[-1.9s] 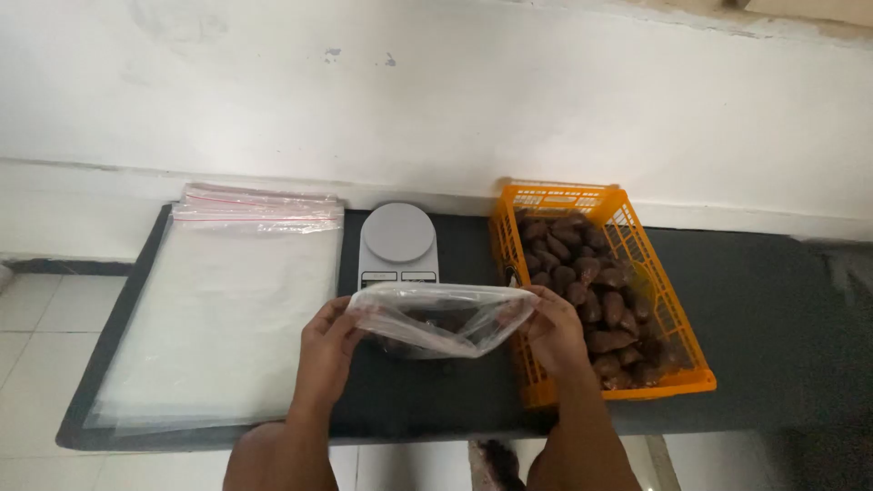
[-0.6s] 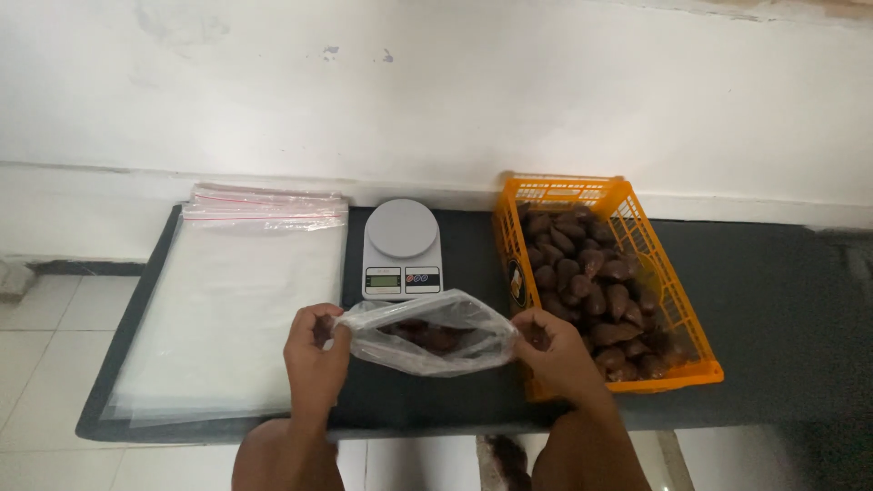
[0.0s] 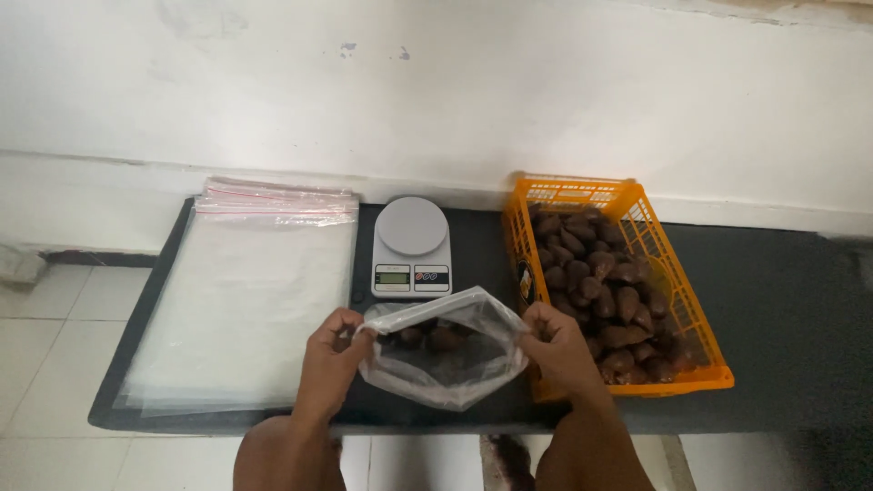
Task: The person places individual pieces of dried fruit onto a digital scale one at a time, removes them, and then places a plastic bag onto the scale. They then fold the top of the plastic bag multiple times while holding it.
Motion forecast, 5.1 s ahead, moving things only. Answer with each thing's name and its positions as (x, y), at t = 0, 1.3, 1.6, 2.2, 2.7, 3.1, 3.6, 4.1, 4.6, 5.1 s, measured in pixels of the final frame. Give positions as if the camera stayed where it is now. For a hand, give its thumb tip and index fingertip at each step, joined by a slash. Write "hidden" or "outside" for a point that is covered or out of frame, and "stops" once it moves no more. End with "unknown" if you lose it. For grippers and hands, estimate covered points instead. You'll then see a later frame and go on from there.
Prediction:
clear plastic bag with brown fruit: (443, 351) (459, 340) (452, 331) (450, 331) (441, 337) (448, 322) (453, 327) (454, 362) (456, 336) (451, 327)
left hand: (370, 329)/(365, 334) (385, 359)/(381, 332) (349, 335)/(344, 318) (355, 345)/(352, 337) (338, 351)/(345, 342) (341, 337)/(335, 327) (349, 364)/(347, 349) (339, 376)/(350, 372) (318, 346)/(327, 335) (348, 337)/(349, 319)
right hand: (525, 337)/(531, 339) (536, 324)/(546, 318) (567, 318)/(557, 314) (557, 319)/(554, 307) (531, 340)/(536, 332) (564, 318)/(556, 313) (571, 310)/(567, 305) (572, 360)/(563, 350) (588, 315)/(591, 314) (554, 313)/(561, 303)

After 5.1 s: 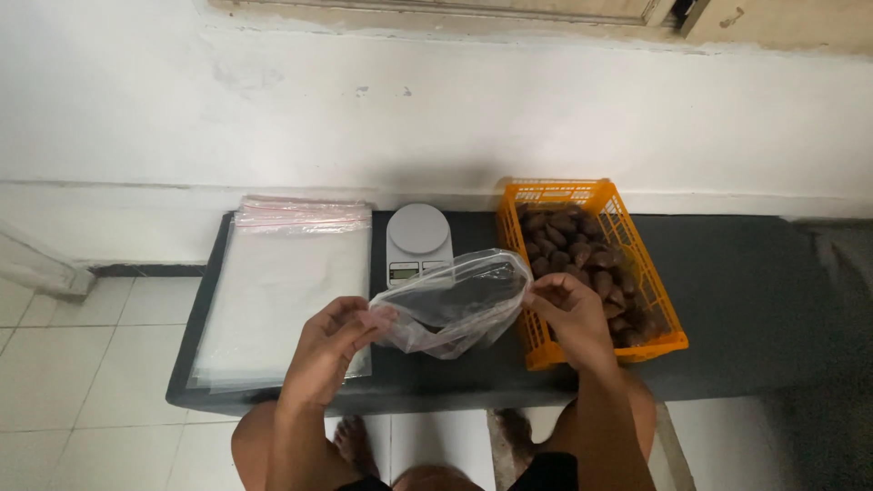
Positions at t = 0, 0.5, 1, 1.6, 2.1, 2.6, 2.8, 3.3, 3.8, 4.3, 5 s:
clear plastic bag with brown fruit: (447, 308) (446, 309) (446, 308) (454, 299) (381, 216) (339, 291) (339, 294) stops
white digital kitchen scale: (419, 245) (419, 245) (419, 245) (419, 245) (419, 245) (419, 245) (419, 245) (423, 249) (460, 256) stops
left hand: (372, 318)/(371, 305) (365, 312)/(364, 305) (360, 296)/(361, 287) (360, 277)/(373, 266) (278, 165)/(284, 171) (298, 389)/(299, 374) (306, 381)/(305, 375) (405, 326)/(386, 288) (400, 333)/(384, 300) (389, 365)/(397, 348) (406, 352)/(414, 336)
right hand: (528, 295)/(534, 287) (536, 286)/(538, 284) (534, 283)/(545, 272) (568, 249)/(558, 252) (480, 145)/(473, 144) (431, 315)/(426, 322) (427, 329)/(428, 335) (433, 261)/(456, 260) (482, 264)/(489, 258) (410, 348)/(421, 320) (416, 344)/(418, 340)

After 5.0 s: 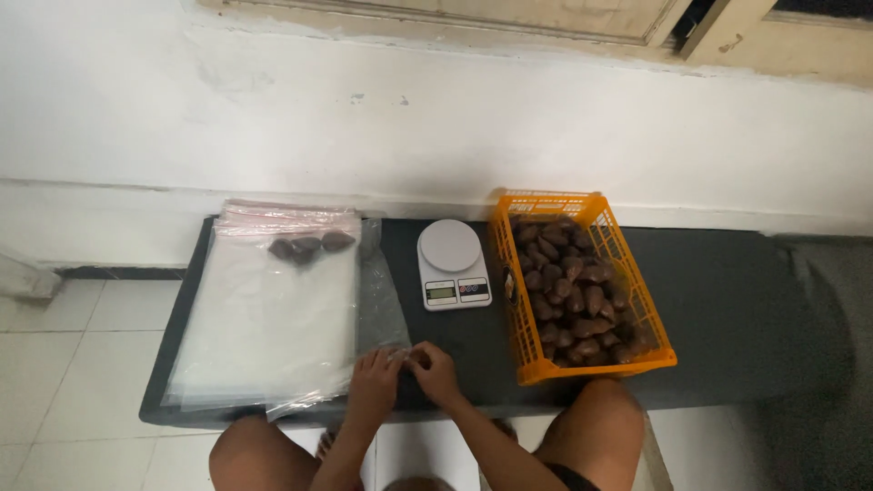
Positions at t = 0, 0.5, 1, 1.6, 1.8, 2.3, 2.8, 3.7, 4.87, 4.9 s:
left hand: (396, 368)/(404, 351) (407, 347)/(413, 337) (416, 356)/(416, 330) (343, 291)/(323, 264) (341, 289)/(325, 263) (336, 288)/(325, 268) (336, 350)/(316, 317) (349, 368)/(323, 341) (317, 326)/(285, 304) (315, 331)/(283, 307)
right hand: (405, 359)/(408, 355) (421, 353)/(419, 347) (428, 357)/(425, 351) (356, 292)/(366, 257) (338, 285)/(339, 254) (333, 286)/(329, 263) (362, 352)/(357, 316) (375, 390)/(371, 351) (382, 372)/(384, 339) (382, 372)/(384, 340)

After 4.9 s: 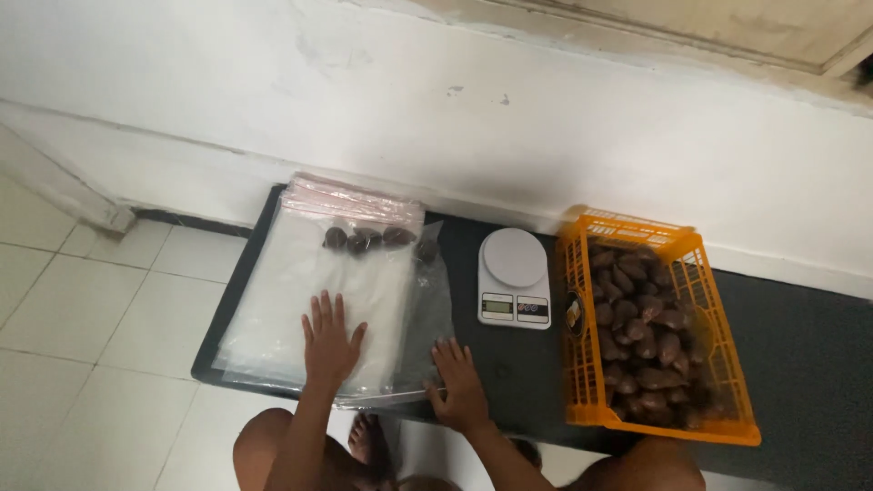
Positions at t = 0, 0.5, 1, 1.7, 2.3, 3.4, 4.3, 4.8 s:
clear plastic bag with brown fruit: (381, 314) (380, 309) (375, 315) (382, 313) (378, 309) (379, 302) (379, 295) (383, 288)
left hand: (364, 324)/(337, 294) (325, 400)/(309, 395) (315, 408)/(289, 392) (369, 401)/(376, 388) (328, 381)/(321, 373) (327, 380)/(325, 368) (328, 367)/(329, 354) (325, 347)/(324, 340)
right hand: (424, 382)/(432, 349) (436, 383)/(440, 349) (437, 396)/(437, 391) (440, 384)/(437, 383) (440, 370)/(449, 370) (453, 363)/(454, 364) (451, 361)/(449, 353) (459, 340)/(461, 337)

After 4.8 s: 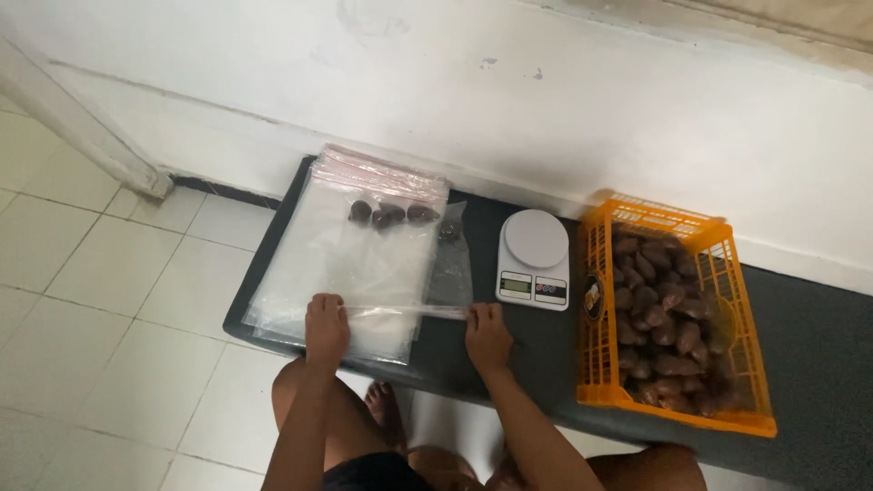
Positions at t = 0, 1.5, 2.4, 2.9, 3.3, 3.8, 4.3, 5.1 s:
clear plastic bag with brown fruit: (400, 258) (405, 264) (406, 253) (406, 248) (407, 246) (407, 244) (408, 234) (406, 228)
left hand: (342, 311)/(340, 304) (358, 315)/(361, 305) (355, 299)/(357, 289) (355, 289)/(358, 277) (361, 285)/(360, 278) (367, 277)/(365, 265) (366, 249)/(369, 239) (374, 235)/(379, 228)
right hand: (471, 313)/(473, 310) (464, 310)/(457, 307) (461, 294)/(456, 291) (460, 288)/(459, 284) (459, 273)/(464, 270) (457, 276)/(454, 273) (451, 260)/(450, 252) (424, 236)/(420, 228)

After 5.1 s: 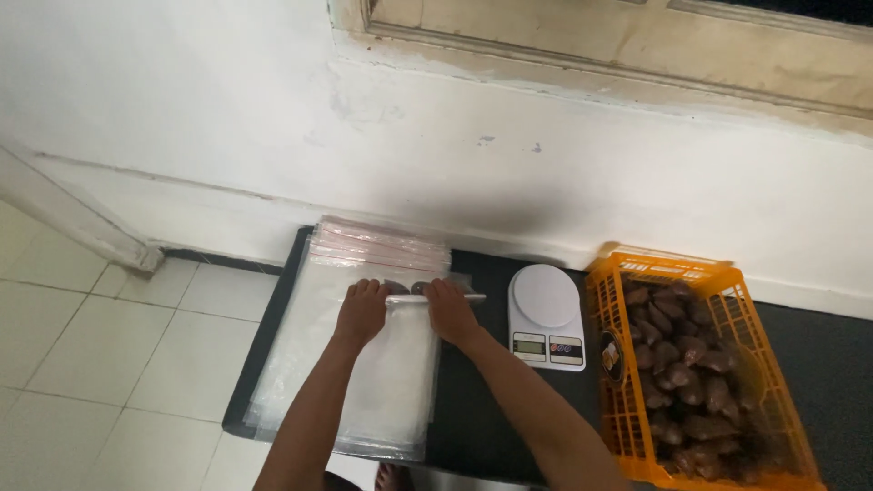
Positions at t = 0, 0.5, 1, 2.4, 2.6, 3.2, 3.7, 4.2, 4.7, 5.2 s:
clear plastic bag with brown fruit: (412, 293) (450, 301) (677, 356) (765, 315) (768, 315) (779, 300) stops
left hand: (380, 304)/(384, 295) (419, 294)/(415, 295) (632, 348)/(623, 334) (744, 312)/(742, 305) (752, 319)/(738, 306) (620, 319)/(623, 307) (439, 410)/(418, 378) (427, 398)/(415, 368) (424, 391)/(405, 372) (422, 404)/(411, 385)
right hand: (432, 301)/(427, 294) (470, 290)/(465, 281) (708, 343)/(708, 352) (783, 312)/(787, 306) (791, 309)/(783, 303) (772, 350)/(773, 332) (584, 395)/(612, 352) (603, 400)/(624, 364) (626, 405)/(641, 375) (626, 403)/(636, 378)

